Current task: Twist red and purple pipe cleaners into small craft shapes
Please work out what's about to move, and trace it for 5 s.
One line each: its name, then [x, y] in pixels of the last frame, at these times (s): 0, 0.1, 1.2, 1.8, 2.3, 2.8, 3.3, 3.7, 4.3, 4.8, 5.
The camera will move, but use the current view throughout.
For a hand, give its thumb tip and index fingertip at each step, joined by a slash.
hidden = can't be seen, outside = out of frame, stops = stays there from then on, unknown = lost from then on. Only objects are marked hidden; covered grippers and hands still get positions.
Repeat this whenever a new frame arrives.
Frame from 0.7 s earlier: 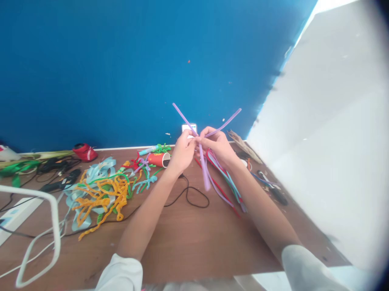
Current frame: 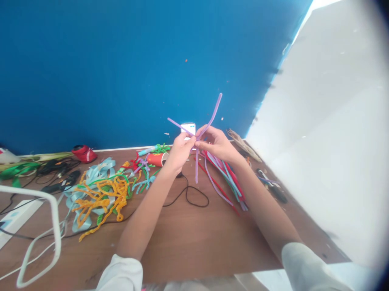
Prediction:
left hand: [198, 137]/[196, 138] [197, 137]/[197, 139] [200, 141]/[200, 142] [200, 136]/[202, 147] [203, 141]/[203, 143] [204, 143]/[204, 139] [201, 138]/[203, 141] [200, 137]/[201, 141] [201, 143]/[202, 134] [202, 141]/[201, 135] [198, 139]/[196, 133]
right hand: [195, 144]/[196, 138] [196, 142]/[197, 138] [205, 129]/[205, 134] [202, 131]/[206, 138] [202, 131]/[204, 134] [204, 129]/[204, 132] [202, 132]/[202, 135] [203, 133]/[203, 136] [204, 132]/[205, 137] stops

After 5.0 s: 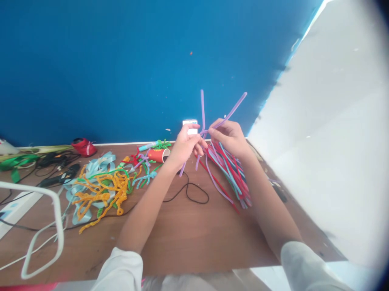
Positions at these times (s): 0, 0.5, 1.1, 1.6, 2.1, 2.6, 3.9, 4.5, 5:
twisted purple pipe cleaners: [204, 133] [206, 138] [202, 134] [202, 135] [203, 135] [201, 134] [199, 137] [198, 140] [201, 134]
left hand: [202, 135]/[199, 128] [204, 139]/[201, 145] [193, 127]/[194, 129] [195, 132]/[198, 135] [204, 136]/[201, 136] [202, 132]/[201, 136] [198, 134]/[196, 137] [198, 141]/[197, 142] [199, 142]/[200, 148]
right hand: [208, 130]/[210, 135] [212, 136]/[211, 139] [212, 137]/[211, 140] [207, 133]/[206, 136] [205, 133]/[205, 138] [202, 134]/[204, 139] [199, 138]/[201, 143] [200, 145]/[202, 149] [202, 138]/[203, 141]

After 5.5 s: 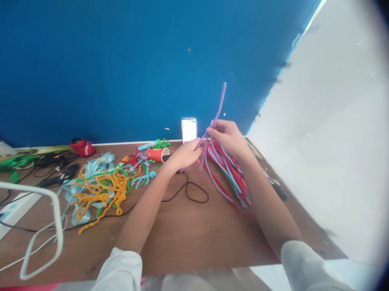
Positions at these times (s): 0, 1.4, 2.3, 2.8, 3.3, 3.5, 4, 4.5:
twisted purple pipe cleaners: [206, 135] [205, 135] [203, 133] [194, 129] [192, 133] [192, 134] [192, 132] [192, 136]
left hand: [201, 148]/[204, 149] [206, 138]/[207, 135] [205, 135]/[204, 137] [194, 124]/[193, 128] [190, 127]/[188, 130] [190, 127]/[190, 127] [192, 130]/[193, 133] [194, 131]/[193, 135]
right hand: [207, 130]/[208, 135] [204, 134]/[205, 139] [208, 129]/[200, 128] [202, 138]/[197, 144] [196, 138]/[198, 146] [194, 141]/[196, 146] [204, 132]/[203, 135] [200, 143]/[190, 141]

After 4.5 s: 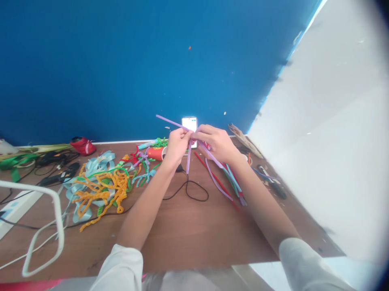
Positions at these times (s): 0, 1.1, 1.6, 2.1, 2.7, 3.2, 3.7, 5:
twisted purple pipe cleaners: [192, 135] [197, 131] [196, 130] [201, 130] [202, 127] [203, 130] [190, 124] [194, 123]
left hand: [194, 131]/[193, 135] [200, 135]/[199, 140] [195, 134]/[193, 143] [203, 135]/[202, 139] [202, 127]/[202, 133] [206, 132]/[206, 133] [193, 123]/[192, 124] [188, 119]/[192, 122]
right hand: [200, 142]/[190, 140] [200, 134]/[199, 137] [197, 129]/[200, 135] [202, 122]/[203, 128] [207, 119]/[209, 124] [204, 122]/[205, 127] [195, 136]/[197, 138] [202, 124]/[200, 127]

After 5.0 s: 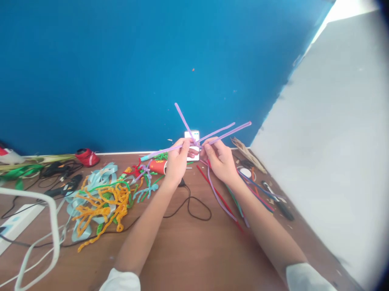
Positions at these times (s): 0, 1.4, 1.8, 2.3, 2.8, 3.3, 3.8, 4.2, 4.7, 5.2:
twisted purple pipe cleaners: [197, 144] [199, 144] [200, 145] [198, 143] [196, 144] [195, 146] [192, 143] [200, 145] [205, 145] [204, 148]
left hand: [191, 140]/[196, 142] [198, 145]/[201, 144] [203, 150]/[198, 141] [196, 144]/[196, 141] [195, 144]/[195, 143] [193, 145]/[193, 145] [191, 143]/[190, 141] [201, 148]/[199, 147] [202, 151]/[207, 145] [203, 150]/[203, 148]
right hand: [206, 146]/[203, 148] [209, 146]/[208, 145] [209, 146]/[208, 145] [209, 146]/[207, 145] [204, 149]/[201, 149] [202, 148]/[199, 148] [211, 153]/[198, 155] [201, 149]/[201, 146] [205, 146]/[206, 145] [205, 148]/[206, 146]

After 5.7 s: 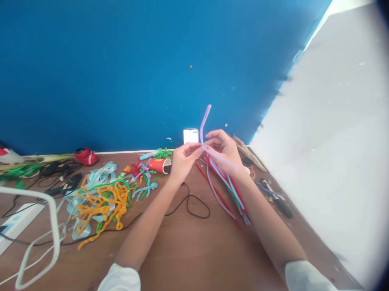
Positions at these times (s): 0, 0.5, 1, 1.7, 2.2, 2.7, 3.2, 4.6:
twisted purple pipe cleaners: [202, 145] [198, 149] [197, 149] [192, 149] [199, 149] [205, 153] [201, 149] [207, 149]
left hand: [203, 149]/[203, 146] [202, 150]/[202, 155] [201, 147]/[202, 151] [195, 144]/[195, 146] [199, 147]/[200, 150] [207, 154]/[209, 156] [202, 150]/[205, 150] [204, 150]/[203, 159]
right hand: [203, 148]/[206, 139] [204, 152]/[200, 145] [204, 153]/[200, 150] [193, 155]/[193, 155] [204, 144]/[204, 150] [203, 146]/[208, 153] [206, 152]/[203, 148] [209, 147]/[211, 149]

